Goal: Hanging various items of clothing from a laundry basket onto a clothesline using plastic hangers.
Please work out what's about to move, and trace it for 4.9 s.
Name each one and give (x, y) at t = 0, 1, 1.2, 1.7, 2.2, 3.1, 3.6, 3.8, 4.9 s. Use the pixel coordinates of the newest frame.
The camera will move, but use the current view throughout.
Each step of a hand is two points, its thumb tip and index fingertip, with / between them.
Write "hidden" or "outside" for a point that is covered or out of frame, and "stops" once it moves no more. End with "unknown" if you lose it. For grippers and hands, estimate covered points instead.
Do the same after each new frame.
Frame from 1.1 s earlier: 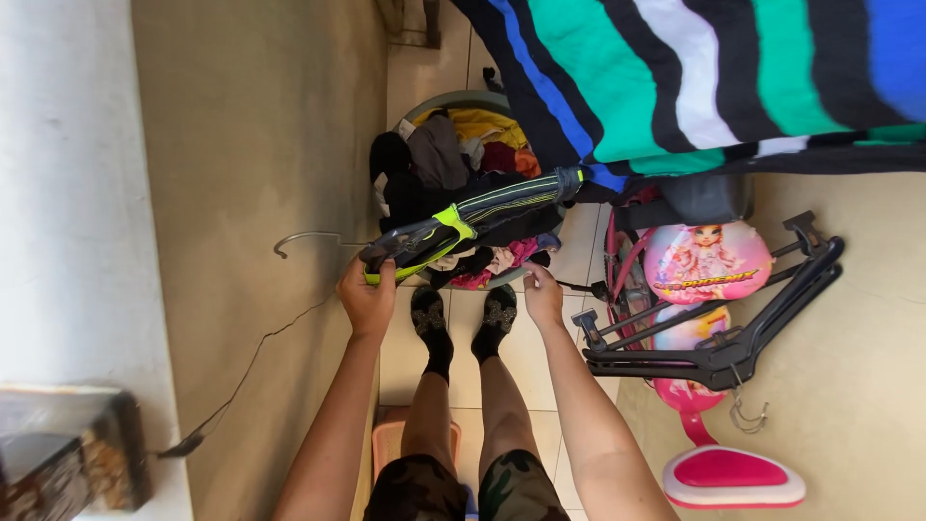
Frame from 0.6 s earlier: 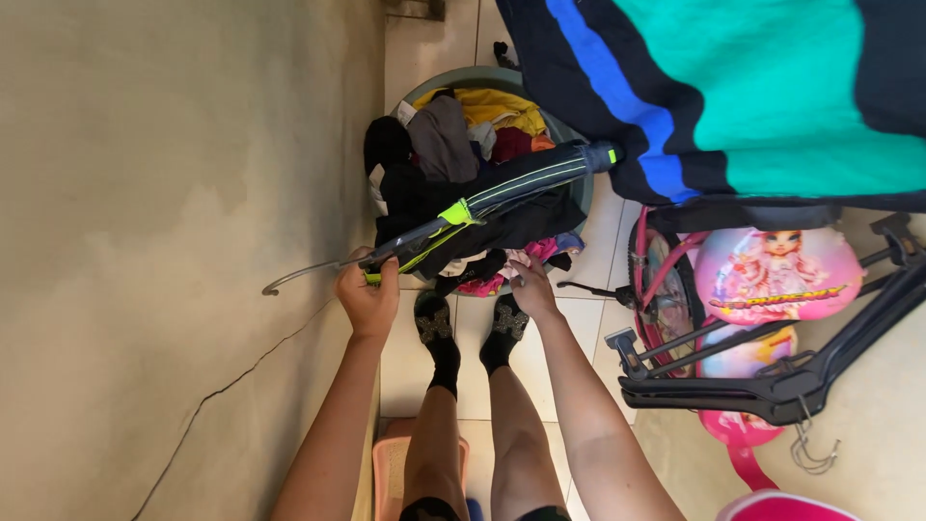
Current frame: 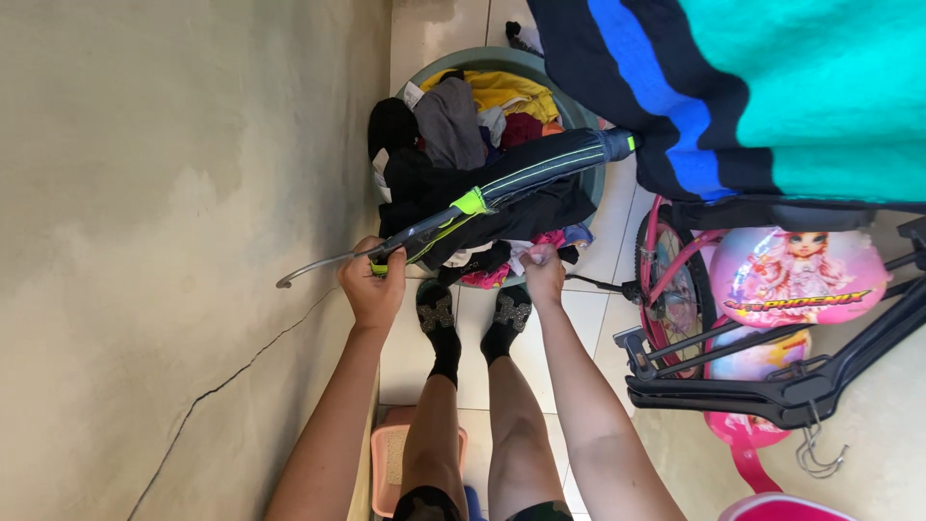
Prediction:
black sleeveless shirt with neon trim on a hanger: (480, 207) (476, 199) (473, 200) (432, 231) (428, 272) (428, 291) (448, 417) outside hidden
small pale pink garment: (531, 256) (533, 252) (552, 256) hidden hidden (240, 469) hidden hidden hidden
left hand: (398, 247)/(394, 255) (384, 257)/(374, 256) (383, 257)/(373, 255) (358, 259)/(358, 252) (373, 258)/(351, 263) (364, 308)/(278, 249) (286, 457)/(231, 425) outside unknown
right hand: (522, 254)/(533, 250) (541, 233)/(537, 252) (585, 218)/(554, 231) (614, 135)/(573, 74) (339, 365)/(325, 348) (562, 213)/(543, 163) (614, 279)/(610, 222) (708, 355)/(714, 292) unknown

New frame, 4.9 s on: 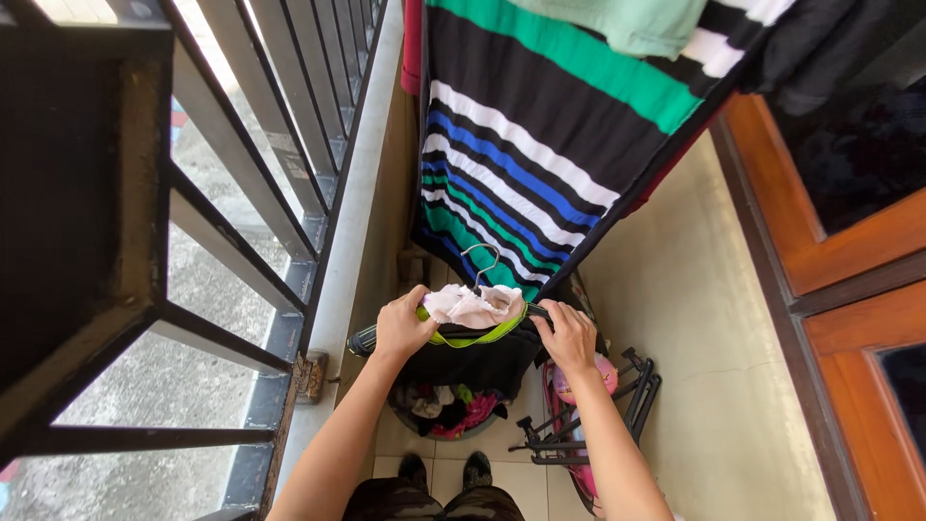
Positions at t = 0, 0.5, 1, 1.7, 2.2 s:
black sleeveless shirt with neon trim on a hanger: (463, 355) (472, 348) (495, 323) (526, 260) (582, 183)
small pale pink garment: (473, 305) (499, 269) (538, 197) (593, 56) outside
left hand: (443, 308)/(427, 296) (458, 272)/(450, 252) (477, 201)/(469, 178) (511, 109)/(508, 38) (567, 41)/outside
right hand: (532, 315)/(543, 304) (565, 295)/(577, 284) (613, 238)/(629, 226) (679, 126)/(702, 106) (767, 17)/outside

